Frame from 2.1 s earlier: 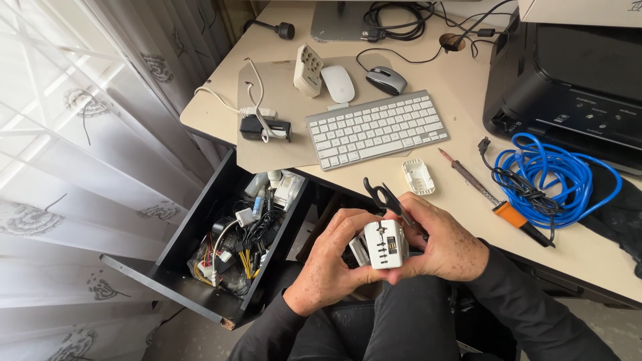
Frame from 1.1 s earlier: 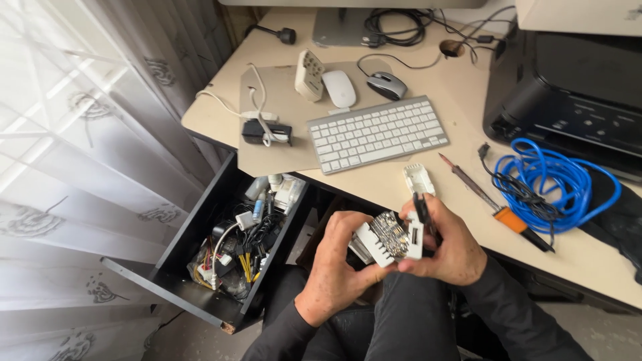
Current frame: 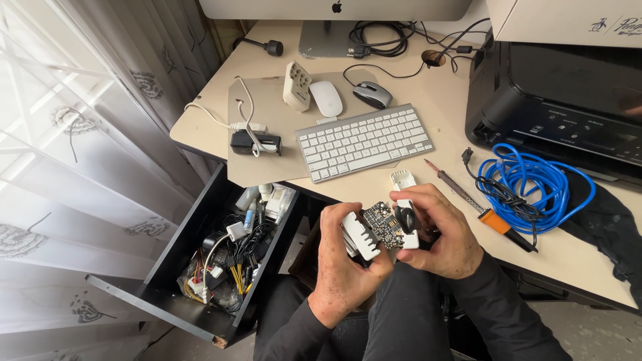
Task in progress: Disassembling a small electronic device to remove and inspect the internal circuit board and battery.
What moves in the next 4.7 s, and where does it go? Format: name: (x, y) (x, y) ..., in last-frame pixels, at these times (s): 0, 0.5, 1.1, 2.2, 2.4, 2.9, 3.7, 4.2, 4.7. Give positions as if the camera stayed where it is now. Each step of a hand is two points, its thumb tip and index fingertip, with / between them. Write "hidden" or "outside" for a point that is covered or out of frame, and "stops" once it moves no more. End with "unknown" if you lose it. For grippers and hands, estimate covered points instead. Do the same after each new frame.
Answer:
black-handled scissors: (406, 220) (429, 227) (469, 215) (585, 241) (567, 228) (445, 200) (453, 202) (457, 207) (449, 204)
gray battery pack with circuit board: (380, 228) (399, 233) (409, 230) (499, 243) (489, 238) (414, 230) (407, 229) (409, 227) (398, 223)
white plastic casing half with vent teeth: (359, 237) (372, 236) (349, 224) (420, 181) stops
white plastic casing half with USB slot: (409, 231) (424, 232) (451, 228) (549, 254) (535, 246) (435, 231) (423, 237) (427, 238) (428, 241)
left hand: (377, 247)/(357, 208) (388, 250)/(374, 208) (371, 247)/(367, 199) (425, 205)/(404, 173) (447, 215)/(424, 177) (433, 240)/(425, 204) (413, 236)/(397, 193) (415, 238)/(424, 207) (417, 236)/(428, 217)
right hand: (399, 258)/(396, 196) (398, 256)/(390, 200) (410, 252)/(415, 208) (500, 261)/(522, 231) (487, 256)/(507, 225) (416, 244)/(413, 204) (416, 235)/(419, 201) (427, 234)/(420, 206) (428, 231)/(416, 205)

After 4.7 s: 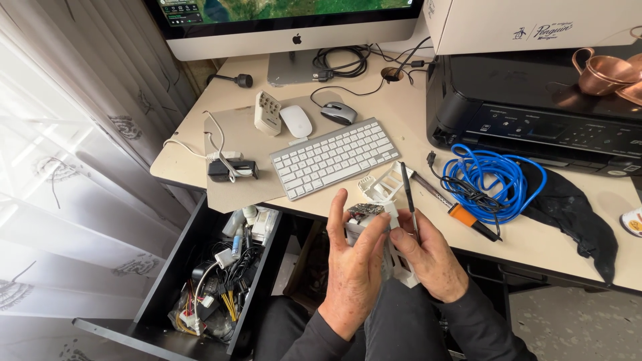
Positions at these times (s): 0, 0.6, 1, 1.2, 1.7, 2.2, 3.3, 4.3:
black-handled scissors: (411, 204) (395, 211) (457, 218) (493, 207) (486, 205) (476, 211) (455, 204) (484, 207)
gray battery pack with circuit board: (366, 227) (365, 229) (435, 237) (462, 216) (446, 205) (435, 211) (430, 207) (431, 204)
white plastic casing half with USB slot: (395, 241) (385, 244) (445, 253) (478, 230) (471, 216) (460, 216) (453, 209) (457, 202)
left hand: (384, 237)/(389, 217) (367, 238)/(362, 222) (432, 240)/(441, 215) (461, 224)/(472, 182) (453, 219)/(448, 170) (435, 227)/(430, 223) (451, 224)/(439, 221) (450, 218)/(439, 219)
right hand: (394, 231)/(384, 209) (377, 250)/(366, 217) (431, 257)/(429, 241) (455, 238)/(460, 221) (449, 226)/(459, 205) (438, 231)/(454, 204) (433, 228)/(448, 203) (442, 224)/(458, 194)

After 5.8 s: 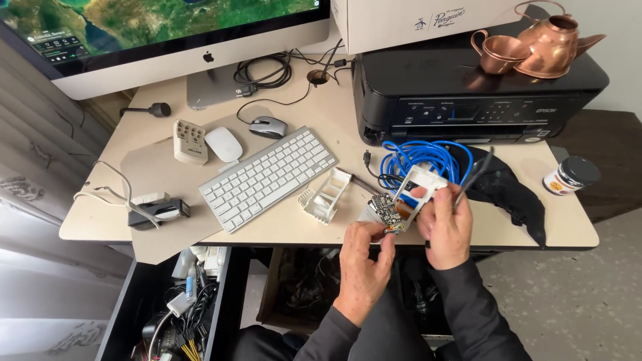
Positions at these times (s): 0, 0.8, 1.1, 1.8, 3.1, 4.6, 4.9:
black-handled scissors: (467, 183) (314, 171) (312, 171) (489, 194) (459, 230) stops
gray battery pack with circuit board: (379, 215) (378, 218) (380, 216) (345, 238) (290, 310) (296, 319) (298, 318)
white plastic casing half with USB slot: (417, 193) (327, 187) (330, 183) (327, 176) stops
left hand: (389, 235)/(385, 231) (391, 235)/(355, 201) (388, 233)/(361, 195) (372, 254)/(349, 249) (283, 321)/(283, 287) (296, 320)/(292, 299) (302, 323)/(291, 287)
right hand: (442, 189)/(431, 199) (325, 183)/(320, 181) (324, 182)/(316, 169) (484, 208)/(491, 184) (303, 313)/(301, 285) (318, 283)/(309, 272) (319, 287)/(310, 276)

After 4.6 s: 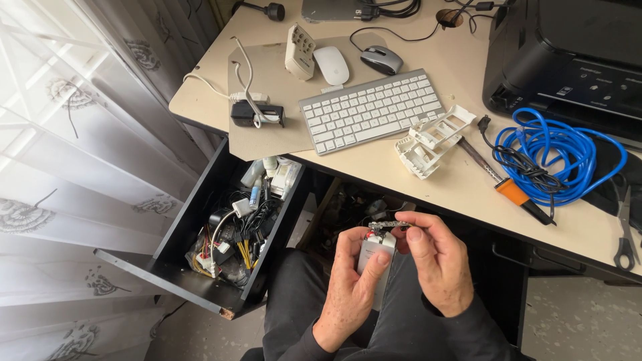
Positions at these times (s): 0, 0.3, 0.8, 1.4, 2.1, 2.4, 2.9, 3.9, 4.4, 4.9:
gray battery pack with circuit board: (378, 256) (381, 256) (386, 259) (391, 265) (392, 266) (399, 264) (401, 272) (412, 273) (422, 272) (423, 265)
left hand: (385, 255)/(376, 237) (392, 260)/(380, 225) (404, 275)/(378, 227) (415, 285)/(383, 239) (414, 270)/(386, 238) (418, 270)/(388, 234) (419, 280)/(389, 256) (414, 273)/(406, 278) (437, 287)/(410, 265) (441, 272)/(415, 260)
right hand: (411, 230)/(399, 218) (410, 235)/(398, 221) (413, 229)/(399, 231) (421, 236)/(397, 236) (412, 252)/(402, 237) (418, 245)/(409, 229) (428, 249)/(424, 226) (450, 260)/(445, 234) (477, 278)/(430, 223) (446, 255)/(444, 249)

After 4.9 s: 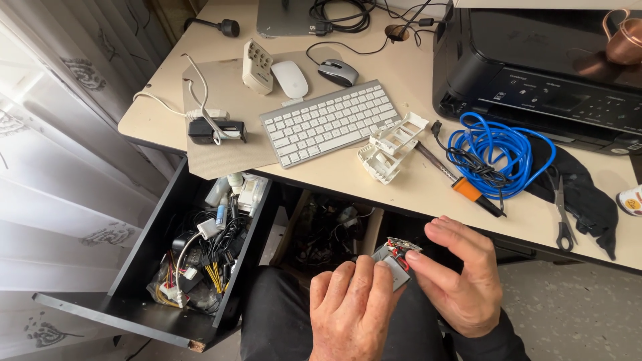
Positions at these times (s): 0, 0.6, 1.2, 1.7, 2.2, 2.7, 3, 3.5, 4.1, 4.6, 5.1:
left hand: (408, 274)/(383, 265) (419, 281)/(389, 267) (403, 280)/(371, 239) (397, 273)/(378, 242) (385, 258)/(378, 249) (377, 250)/(377, 249) (374, 250)/(375, 253) (366, 258)/(368, 260) (380, 253)/(378, 250) (373, 245)/(369, 256) (366, 252)/(362, 259)
right hand: (412, 256)/(409, 250) (420, 255)/(421, 256) (423, 266)/(432, 221) (405, 270)/(412, 226) (397, 276)/(426, 235) (394, 275)/(422, 237) (393, 273)/(412, 242) (397, 272)/(410, 246) (395, 272)/(407, 241) (393, 271)/(404, 242) (395, 264)/(404, 235)

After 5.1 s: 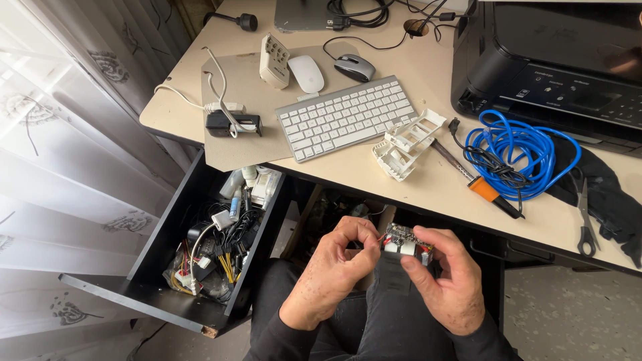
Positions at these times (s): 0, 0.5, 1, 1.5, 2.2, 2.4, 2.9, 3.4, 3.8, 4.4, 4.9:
gray battery pack with circuit board: (399, 261) (405, 251) (401, 215) (388, 210) (389, 243) (387, 249) (387, 254) (380, 247) (391, 260) (352, 247) (357, 242)
white plastic casing half with vent teeth: (402, 156) (402, 156) (402, 156) (402, 156) (402, 156) (402, 156) (402, 156) (402, 156) (402, 156) (402, 156) (433, 146)
white plastic casing half with USB slot: (417, 131) (417, 131) (417, 131) (417, 131) (417, 131) (417, 131) (417, 131) (417, 131) (417, 131) (417, 131) (434, 119)
left hand: (378, 247)/(374, 254) (378, 248)/(376, 240) (385, 250)/(389, 228) (373, 238)/(370, 222) (382, 281)/(365, 229) (378, 278)/(365, 223) (363, 263)/(368, 231) (352, 251)/(345, 218) (379, 280)/(364, 233) (343, 268)/(327, 237) (351, 261)/(339, 232)
right hand: (407, 260)/(418, 232) (413, 252)/(432, 217) (421, 188)/(406, 181) (403, 188)/(379, 190) (399, 236)/(413, 201) (392, 250)/(421, 207) (397, 272)/(450, 216) (396, 259)/(452, 202) (410, 284)/(440, 218) (402, 189)/(407, 155) (435, 170)/(441, 158)

